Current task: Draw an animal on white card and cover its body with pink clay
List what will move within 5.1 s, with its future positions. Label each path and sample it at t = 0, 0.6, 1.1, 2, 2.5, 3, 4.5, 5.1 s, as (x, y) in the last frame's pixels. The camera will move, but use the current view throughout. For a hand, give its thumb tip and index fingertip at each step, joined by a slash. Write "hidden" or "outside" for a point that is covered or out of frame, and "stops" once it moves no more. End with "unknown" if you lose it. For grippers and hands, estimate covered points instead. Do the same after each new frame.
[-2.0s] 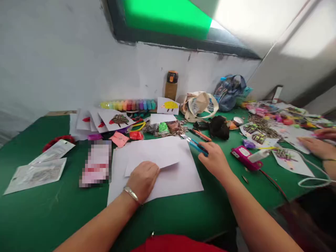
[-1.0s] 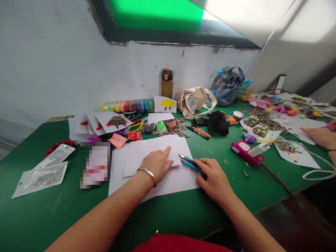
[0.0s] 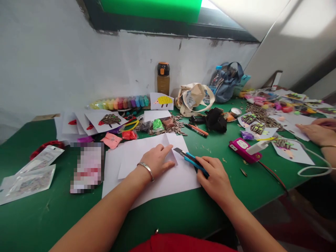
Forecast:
blue utility knife: (193, 162) (194, 165) (196, 165) (196, 171) (196, 173) (193, 177) (183, 181) (179, 182)
right hand: (202, 169)/(196, 158) (204, 173)/(197, 161) (207, 172)/(198, 162) (207, 177)/(196, 167) (206, 179)/(196, 170) (201, 184)/(192, 173) (192, 188)/(182, 176) (188, 188)/(178, 176)

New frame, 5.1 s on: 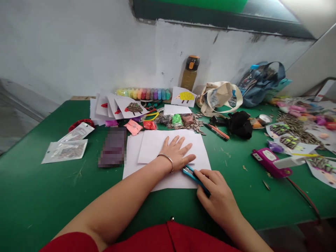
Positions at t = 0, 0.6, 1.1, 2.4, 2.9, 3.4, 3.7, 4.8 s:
blue utility knife: (194, 177) (190, 174) (190, 177) (180, 173) (177, 174) (174, 174) (172, 174) (171, 175)
left hand: (195, 156)/(192, 145) (178, 153)/(178, 142) unknown
right hand: (203, 184)/(194, 171) (201, 184)/(193, 170) (200, 186)/(191, 173) (191, 183)/(182, 170) (188, 183)/(178, 171) (184, 184)/(174, 171) (183, 184)/(173, 171) (181, 184)/(172, 171)

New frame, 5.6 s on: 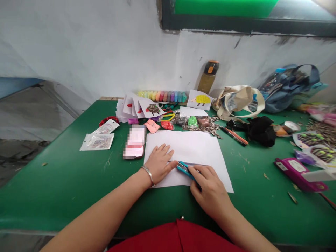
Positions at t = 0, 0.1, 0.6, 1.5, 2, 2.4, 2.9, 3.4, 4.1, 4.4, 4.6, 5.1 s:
blue utility knife: (186, 170) (184, 170) (183, 170) (182, 171) (182, 171) (183, 172) (182, 172) (180, 172) (180, 173) (186, 170) (179, 168) (184, 169)
left hand: (177, 162)/(173, 152) (177, 161)/(174, 151) (178, 162)/(174, 151) (178, 163)/(174, 151) (179, 164)/(175, 151) (179, 164)/(174, 151) (180, 164)/(174, 151) (180, 164)/(174, 151) (175, 155)/(173, 149) (165, 144)/(169, 145) (164, 143)/(169, 146) (171, 160)/(171, 152)

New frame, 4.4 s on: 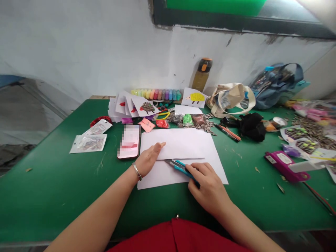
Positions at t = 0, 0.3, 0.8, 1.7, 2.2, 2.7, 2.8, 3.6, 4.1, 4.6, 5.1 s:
blue utility knife: (182, 168) (175, 167) (180, 168) (190, 168) (178, 166) (172, 168) (173, 168) (225, 158) (221, 153) (231, 160) (231, 160)
folded white card: (177, 145) (177, 145) (177, 145) (174, 143) (177, 145) (175, 144) (174, 143) (175, 142) (174, 139) (170, 140) (170, 141)
left hand: (161, 144)/(165, 144) (159, 142)/(164, 145) (167, 159)/(167, 151) (163, 150)/(164, 156) (163, 151)/(165, 156) (163, 151)/(164, 158) (164, 151)/(164, 159) (165, 158)/(164, 152) (164, 154)/(166, 153) (163, 154)/(164, 155) (161, 152)/(162, 149)
right hand: (194, 177)/(185, 166) (186, 175)/(177, 164) (191, 176)/(181, 166) (204, 179)/(194, 166) (188, 171)/(178, 163) (184, 175)/(173, 166) (186, 176)/(175, 166) (232, 165)/(229, 156) (218, 157)/(215, 149) (183, 155)/(176, 145) (182, 153)/(180, 155)

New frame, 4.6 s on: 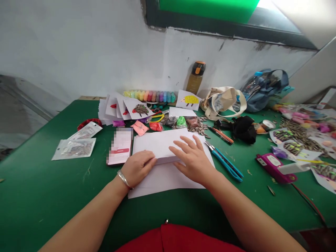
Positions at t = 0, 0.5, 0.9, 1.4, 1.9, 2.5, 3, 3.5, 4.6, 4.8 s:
folded white card: (164, 145) (164, 145) (163, 146) (167, 147) (166, 147) (165, 148) (165, 148) (165, 148) (177, 141) (174, 145)
smartphone: (121, 146) (121, 146) (121, 146) (124, 146) (124, 140) (121, 143) (120, 143) (113, 141) (107, 146) (107, 146)
left hand: (156, 160)/(157, 160) (153, 158)/(156, 154) (145, 156)/(149, 150) (134, 143)/(121, 131) (129, 148)/(122, 122) (125, 151)/(117, 126) (124, 151)/(118, 127) (118, 148)/(112, 128) (158, 134)/(158, 139) (160, 138)/(148, 150)
right hand: (177, 160)/(170, 149) (176, 158)/(174, 159) (177, 158)/(174, 161) (177, 159)/(173, 161) (176, 159)/(172, 160) (175, 161)/(171, 159) (175, 161)/(171, 159) (175, 161)/(172, 159) (195, 142)/(191, 145) (189, 142)/(185, 145)

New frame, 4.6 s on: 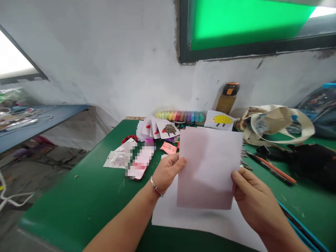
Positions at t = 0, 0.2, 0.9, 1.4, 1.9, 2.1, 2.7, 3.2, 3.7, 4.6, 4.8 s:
blue utility knife: (294, 224) (294, 224) (294, 224) (294, 224) (294, 224) (294, 224) (250, 182) (221, 175) (214, 178) (226, 180) (236, 207)
folded white card: (208, 168) (205, 172) (200, 179) (201, 180) (202, 176) (203, 176) (195, 177) (189, 171) (188, 171) (196, 177) (197, 178)
left hand: (188, 159)/(188, 162) (190, 161)/(176, 172) (188, 162)/(176, 172) (187, 162)/(181, 172) (189, 164)/(184, 173) (190, 164)/(184, 172) (186, 161)/(181, 164) (182, 157)/(176, 157) (180, 156)/(174, 155) (187, 158)/(180, 160) (185, 158)/(178, 161)
right hand: (232, 172)/(227, 175) (223, 170)/(218, 173) (219, 170)/(226, 184) (223, 169)/(224, 182) (226, 167)/(222, 176) (226, 167)/(221, 175) (253, 186)/(253, 187) (226, 180)/(226, 177) (218, 182)/(216, 177) (225, 176)/(218, 173) (229, 171)/(219, 168)

